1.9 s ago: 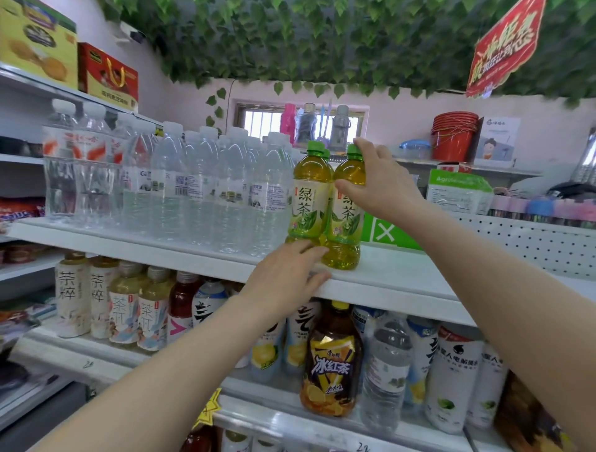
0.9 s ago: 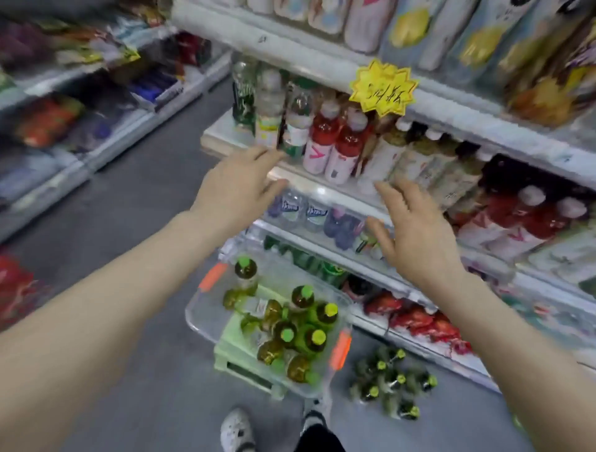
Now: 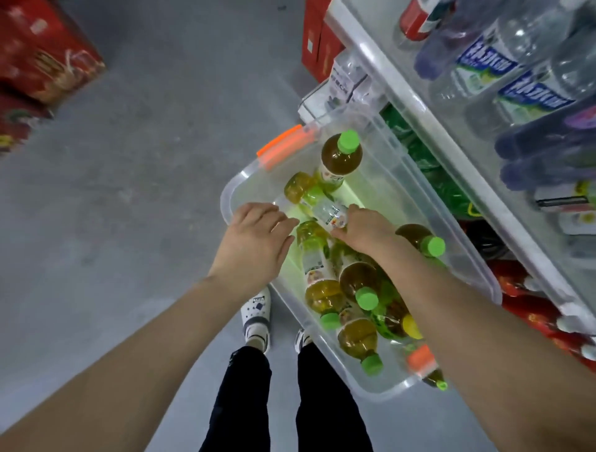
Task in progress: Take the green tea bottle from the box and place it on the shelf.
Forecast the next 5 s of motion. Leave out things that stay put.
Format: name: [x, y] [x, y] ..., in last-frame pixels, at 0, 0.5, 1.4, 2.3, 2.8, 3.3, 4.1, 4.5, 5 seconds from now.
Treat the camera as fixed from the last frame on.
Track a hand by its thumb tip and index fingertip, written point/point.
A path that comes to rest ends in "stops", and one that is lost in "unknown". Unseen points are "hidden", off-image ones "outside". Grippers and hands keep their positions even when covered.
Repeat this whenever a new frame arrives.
green tea bottle with green cap: [321, 206] [327, 215] [265, 187] [410, 222] hidden hidden hidden hidden hidden
green tea bottle with green cap: [337, 161] [337, 161] [339, 160] outside hidden hidden hidden hidden hidden
left hand: [288, 234]/[291, 222] [291, 243]/[291, 208] [279, 195]/[251, 188] unknown
right hand: [331, 227]/[351, 214] [332, 235]/[354, 200] [321, 172]/[356, 149] outside unknown

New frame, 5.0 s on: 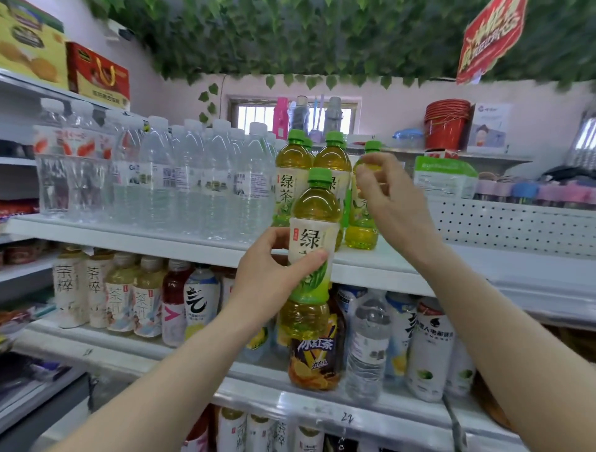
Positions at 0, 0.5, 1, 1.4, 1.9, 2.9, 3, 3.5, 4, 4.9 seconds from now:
green tea bottle with green cap: [311, 252] [375, 217] [371, 198] stops
left hand: [325, 252]/[304, 236] [359, 222]/[343, 205] [345, 250]/[332, 219] [342, 251]/[332, 225] [320, 240]/[316, 211] outside outside outside outside outside
right hand: [357, 168]/[362, 157] [357, 189]/[385, 148] [358, 176]/[381, 126] [360, 174]/[381, 130] [364, 175]/[379, 151] outside outside outside outside outside

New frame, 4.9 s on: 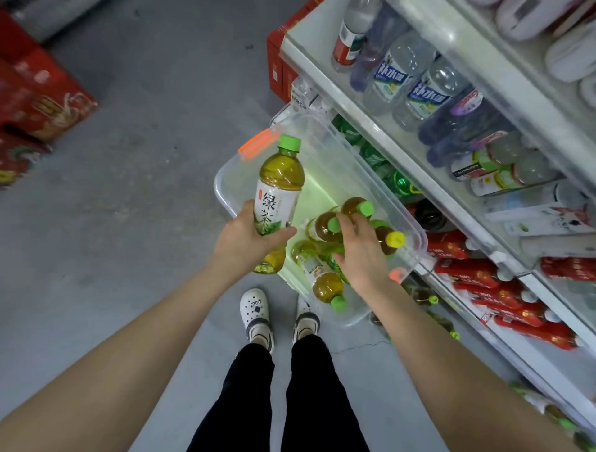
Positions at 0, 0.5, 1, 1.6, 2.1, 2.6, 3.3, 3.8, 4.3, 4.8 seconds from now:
green tea bottle with green cap: [277, 205] [257, 207] [255, 206] [318, 169] hidden hidden hidden hidden hidden hidden
green tea bottle with green cap: [323, 227] [312, 205] [305, 201] [421, 195] hidden hidden hidden hidden hidden hidden
left hand: [295, 229]/[268, 208] [275, 221]/[256, 209] [275, 219]/[257, 213] [354, 193]/[318, 164] unknown
right hand: [334, 254]/[342, 214] [303, 205]/[319, 177] [290, 207]/[306, 173] [421, 167]/[476, 136] unknown

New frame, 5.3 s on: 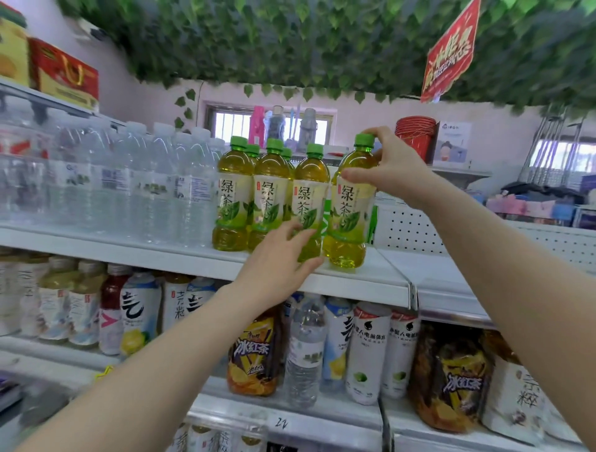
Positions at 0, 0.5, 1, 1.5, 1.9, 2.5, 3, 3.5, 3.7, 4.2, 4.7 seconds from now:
left hand: [323, 255]/[315, 224] [318, 261]/[306, 230] [312, 262]/[304, 233] [272, 249]/[271, 219] [119, 384]/[131, 347] outside outside outside outside outside outside
right hand: [342, 174]/[359, 137] [330, 189]/[347, 142] [336, 190]/[352, 142] [326, 208]/[336, 170] [221, 379]/[243, 337] outside outside outside outside outside outside

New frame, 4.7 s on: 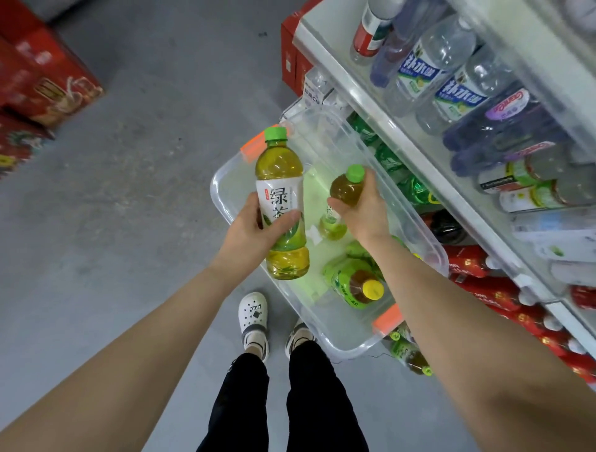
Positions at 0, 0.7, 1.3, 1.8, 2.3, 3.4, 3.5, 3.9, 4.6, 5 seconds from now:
green tea bottle with green cap: [281, 205] [516, 202] hidden hidden hidden hidden hidden hidden hidden hidden
green tea bottle with green cap: [342, 202] outside hidden hidden hidden hidden hidden hidden hidden hidden
left hand: [299, 213]/[282, 198] outside/[456, 127] unknown
right hand: [327, 201]/[355, 172] outside unknown

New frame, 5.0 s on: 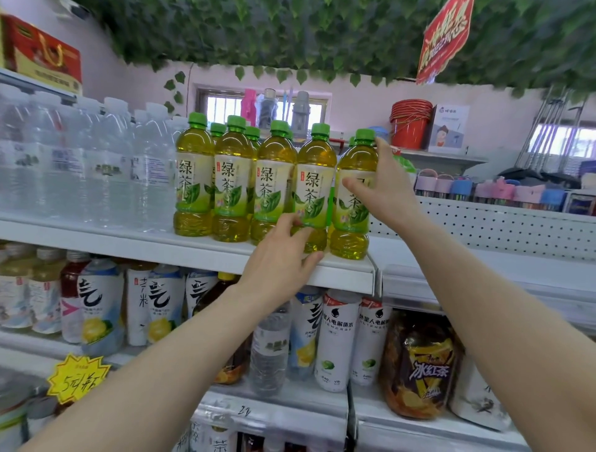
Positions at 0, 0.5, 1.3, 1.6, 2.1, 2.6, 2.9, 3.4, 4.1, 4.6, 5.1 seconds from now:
left hand: [322, 248]/[312, 223] [302, 244]/[296, 213] outside outside outside outside outside outside outside outside outside
right hand: [343, 178]/[371, 139] [348, 171]/[376, 136] outside/[54, 419] outside outside outside outside outside outside outside outside

